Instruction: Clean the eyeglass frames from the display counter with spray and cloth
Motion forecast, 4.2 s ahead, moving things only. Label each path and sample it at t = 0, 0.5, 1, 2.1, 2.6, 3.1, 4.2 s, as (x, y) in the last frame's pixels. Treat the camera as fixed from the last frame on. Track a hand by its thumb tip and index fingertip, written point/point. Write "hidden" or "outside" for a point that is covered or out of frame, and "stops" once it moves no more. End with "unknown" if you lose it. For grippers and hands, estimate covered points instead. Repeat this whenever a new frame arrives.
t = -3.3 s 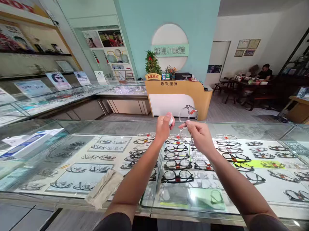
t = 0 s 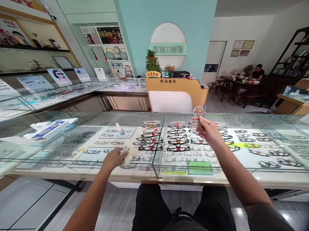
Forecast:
clear gray eyeglasses: (198, 117) (201, 115) (196, 99) (191, 96) (190, 97) stops
beige cleaning cloth: (127, 155) (141, 134) (181, 108) (186, 107) (186, 106) (185, 109) (185, 106)
left hand: (129, 151)/(123, 151) (142, 127)/(139, 129) (179, 98)/(178, 102) (189, 101)/(188, 108) (189, 101)/(191, 103) (190, 108)/(188, 111) (191, 103)/(190, 105)
right hand: (199, 116)/(192, 120) (200, 114)/(194, 118) (195, 96)/(188, 102) (192, 96)/(185, 98) (191, 96)/(184, 100) stops

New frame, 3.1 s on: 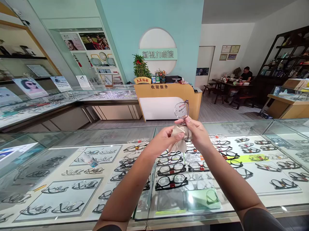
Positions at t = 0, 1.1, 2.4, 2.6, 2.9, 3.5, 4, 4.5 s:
left hand: (186, 135)/(183, 136) (187, 128)/(185, 127) (185, 126)/(185, 128) (184, 127)/(185, 131) (189, 133)/(186, 129) (187, 128)/(185, 126) (188, 133)/(186, 126) (187, 127)/(185, 127)

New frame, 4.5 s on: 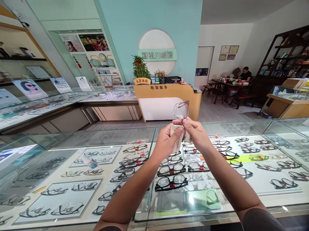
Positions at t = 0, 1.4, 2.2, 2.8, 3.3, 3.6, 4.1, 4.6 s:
clear gray eyeglasses: (182, 119) (185, 117) (174, 125) (173, 126) (172, 125) (169, 126) (172, 124) (172, 125)
beige cleaning cloth: (177, 135) (172, 132) (167, 130) (168, 130) (168, 128) (167, 126) (169, 128) (170, 128)
left hand: (185, 127)/(184, 128) (171, 120)/(174, 129) (167, 119)/(170, 129) (177, 129)/(174, 127) (175, 126)/(175, 122) (174, 123)/(173, 124) (169, 119)/(170, 124) (177, 129)/(176, 124)
right hand: (183, 120)/(172, 124) (186, 118)/(176, 119) (175, 130)/(167, 135) (176, 128)/(169, 139) (176, 128)/(168, 137) (172, 133)/(163, 141) (174, 132)/(165, 138) (176, 132)/(170, 141)

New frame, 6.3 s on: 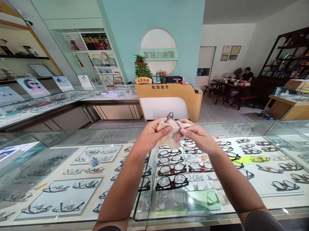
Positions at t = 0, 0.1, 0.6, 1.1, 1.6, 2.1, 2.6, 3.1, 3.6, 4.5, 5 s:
clear gray eyeglasses: (174, 124) (174, 124) (175, 124) (174, 125) (175, 125) (175, 125) (173, 125) (175, 126) (187, 120) (185, 125) (190, 118)
beige cleaning cloth: (170, 132) (170, 132) (170, 131) (170, 132) (171, 133) (171, 129) (169, 130) (169, 133) (169, 130) (177, 120) (177, 138)
left hand: (174, 128)/(173, 129) (177, 132)/(175, 127) (180, 131)/(176, 127) (174, 120)/(174, 129) (177, 122)/(173, 127) (180, 129)/(176, 123) (177, 123)/(174, 128) (166, 118)/(170, 126) (163, 115)/(168, 120) (185, 136)/(190, 115) (176, 126)/(185, 124)
right hand: (180, 131)/(176, 143) (181, 130)/(177, 142) (181, 130)/(176, 143) (180, 133)/(176, 145) (179, 131)/(175, 144) (180, 128)/(176, 140) (176, 130)/(170, 143) (181, 125)/(175, 138) (192, 116)/(183, 126) (185, 125)/(183, 137) (194, 114)/(187, 125)

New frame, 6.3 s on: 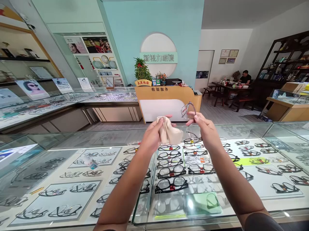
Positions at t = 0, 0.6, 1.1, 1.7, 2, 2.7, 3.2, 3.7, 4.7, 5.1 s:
clear gray eyeglasses: (190, 120) (183, 132) (191, 135) (177, 116) (178, 114) (177, 115) (175, 116) (174, 116) (174, 111) (174, 112)
beige cleaning cloth: (169, 132) (166, 135) (161, 136) (153, 128) (154, 127) (153, 128) (153, 130) (153, 130) (150, 124) (155, 126)
left hand: (166, 116)/(172, 116) (183, 144)/(180, 121) (181, 141)/(175, 120) (171, 124)/(156, 110) (170, 121)/(159, 110) (170, 122)/(158, 110) (170, 123)/(157, 110) (170, 124)/(156, 110) (165, 117)/(155, 107) (169, 120)/(155, 109)
right hand: (194, 115)/(186, 125) (191, 133)/(191, 148) (210, 117)/(199, 125) (191, 124)/(197, 110) (192, 121)/(196, 110) (191, 122)/(194, 110) (189, 122)/(190, 112) (187, 123)/(187, 113) (188, 125)/(192, 105) (187, 125)/(194, 103)

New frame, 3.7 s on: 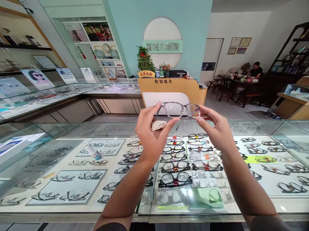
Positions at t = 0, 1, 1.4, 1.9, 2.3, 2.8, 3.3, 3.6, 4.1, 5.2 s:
clear gray eyeglasses: (182, 110) (182, 105) (182, 105) (182, 108) (179, 106) (175, 107) (182, 114) (182, 112) (182, 114) (186, 118)
beige cleaning cloth: (158, 125) (155, 118) (160, 120) (163, 125) (157, 118) (156, 118) (162, 125) (161, 123) (163, 121) (174, 125)
left hand: (177, 119)/(162, 102) (171, 111)/(160, 99) (176, 115)/(160, 101) (179, 119)/(161, 103) (173, 113)/(156, 95) (173, 113)/(153, 96) (181, 123)/(157, 103) (179, 121)/(159, 100) (178, 120)/(162, 99) (188, 128)/(182, 106)
right hand: (196, 118)/(196, 107) (198, 121)/(205, 98) (197, 121)/(206, 96) (196, 117)/(200, 100) (196, 120)/(203, 99) (194, 124)/(198, 102) (209, 113)/(206, 107) (209, 115)/(205, 110) (207, 116)/(203, 111) (194, 120)/(193, 122)

